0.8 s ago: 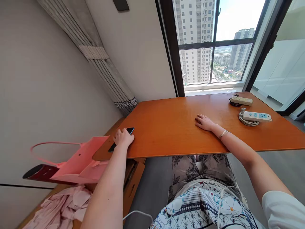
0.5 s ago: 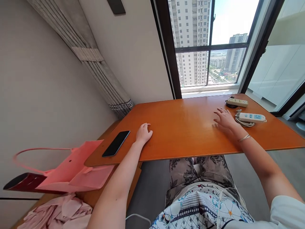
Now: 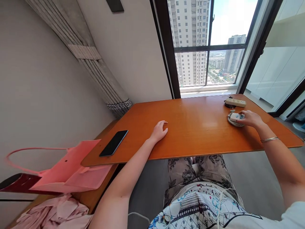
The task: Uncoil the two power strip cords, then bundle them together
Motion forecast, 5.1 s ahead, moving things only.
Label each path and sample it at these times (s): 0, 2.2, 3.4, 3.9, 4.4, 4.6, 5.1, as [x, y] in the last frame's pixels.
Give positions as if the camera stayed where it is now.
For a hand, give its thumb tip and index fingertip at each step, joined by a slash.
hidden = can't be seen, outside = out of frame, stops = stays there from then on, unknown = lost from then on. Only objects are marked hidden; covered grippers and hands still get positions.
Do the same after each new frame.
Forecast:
white power strip with white cord: [239, 118] hidden [240, 116] [254, 120] [253, 119] [256, 119] [257, 120]
left hand: [167, 128]/[168, 123] [198, 138]/[191, 123] [210, 164]/[203, 155] [170, 125]/[168, 128] [137, 115]/[137, 117] [130, 116]/[130, 116] [143, 119]/[136, 117]

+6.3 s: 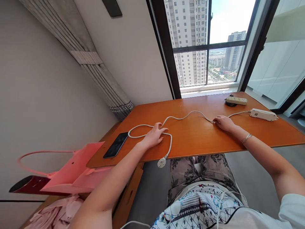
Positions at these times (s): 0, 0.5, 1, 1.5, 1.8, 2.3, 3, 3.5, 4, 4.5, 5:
yellowish power strip with black cord: [236, 101] [236, 101] [236, 101] [236, 101] [236, 101] [236, 101] [236, 100] [233, 105] [210, 109] [206, 107] [209, 100]
left hand: [161, 137]/[167, 131] [164, 132]/[166, 131] [145, 111]/[145, 110] [147, 115]/[146, 113] [153, 114]/[151, 113] [164, 121]/[164, 125] [181, 122]/[182, 118] [191, 123]/[192, 121] [191, 125]/[192, 124] [191, 121]/[190, 116] [193, 119]/[192, 111]
right hand: [216, 122]/[213, 121] [218, 125]/[214, 125] [218, 126]/[215, 126] [218, 126]/[215, 126] [219, 126]/[215, 126] [220, 126]/[216, 126] [227, 106]/[228, 103] [220, 110]/[223, 108] [211, 113]/[210, 105] [207, 111]/[208, 104] [210, 107]/[212, 96]

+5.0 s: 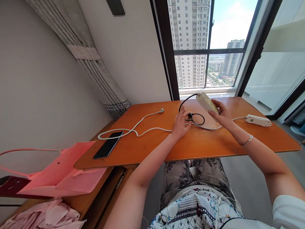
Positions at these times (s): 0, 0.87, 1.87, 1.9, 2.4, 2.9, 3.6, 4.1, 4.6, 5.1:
white power strip with white cord: [258, 121] [258, 121] [258, 121] [258, 121] [258, 121] [258, 121] [258, 121] [259, 121] [245, 122] [217, 126]
yellowish power strip with black cord: [207, 104] [236, 99] [257, 125] [258, 125] [262, 129] [261, 127] [270, 128] [267, 129] [263, 129] [227, 133]
right hand: [208, 111]/[210, 100] [235, 108]/[233, 97] [259, 130]/[259, 120] [260, 130]/[260, 121] [266, 133]/[265, 128] [269, 130]/[264, 126] [235, 126]/[234, 116] [196, 134]/[191, 119] [191, 104]/[193, 106] [197, 44]/[200, 58]

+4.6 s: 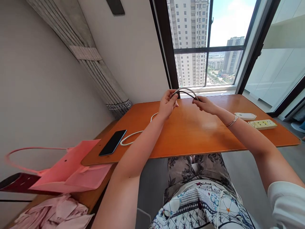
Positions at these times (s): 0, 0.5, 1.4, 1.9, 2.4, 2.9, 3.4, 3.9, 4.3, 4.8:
white power strip with white cord: [245, 116] [217, 121] [209, 125] [195, 130] [178, 136] [176, 130] [186, 125] [196, 129] stops
yellowish power strip with black cord: [263, 125] [228, 129] [226, 133] [213, 137] [196, 139] [190, 131] [196, 129] [206, 133] [209, 134] [208, 133]
left hand: [179, 93]/[177, 93] [189, 104]/[187, 101] [210, 113]/[207, 106] [198, 118]/[196, 119] [182, 118]/[182, 120] [174, 102]/[174, 111] [181, 97]/[182, 108] [179, 102]/[192, 110] [196, 110]/[194, 114] [193, 115]/[192, 116]
right hand: [192, 101]/[194, 103] [197, 42]/[200, 55] outside [230, 11]/[225, 11] unknown

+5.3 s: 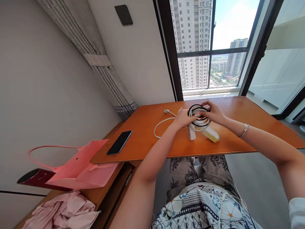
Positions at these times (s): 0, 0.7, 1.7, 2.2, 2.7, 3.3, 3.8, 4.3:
white power strip with white cord: [192, 132] [196, 134] [202, 130] [194, 132] [199, 122] [200, 123] [188, 121] [174, 124]
yellowish power strip with black cord: [210, 134] [212, 133] [209, 129] [202, 131] [209, 127] [207, 132] [193, 132] [168, 136]
left hand: [196, 116]/[194, 118] [200, 117]/[200, 115] [194, 103]/[196, 104] [194, 96]/[198, 98] [178, 100]/[181, 101] [186, 113]/[187, 111] [185, 119]/[193, 118] [176, 124]/[175, 121]
right hand: [198, 113]/[200, 106] [199, 111]/[198, 103] [198, 107]/[195, 102] [195, 116]/[188, 104] [199, 104]/[199, 90] [201, 101]/[197, 100] [194, 104]/[190, 108] [188, 110]/[188, 116]

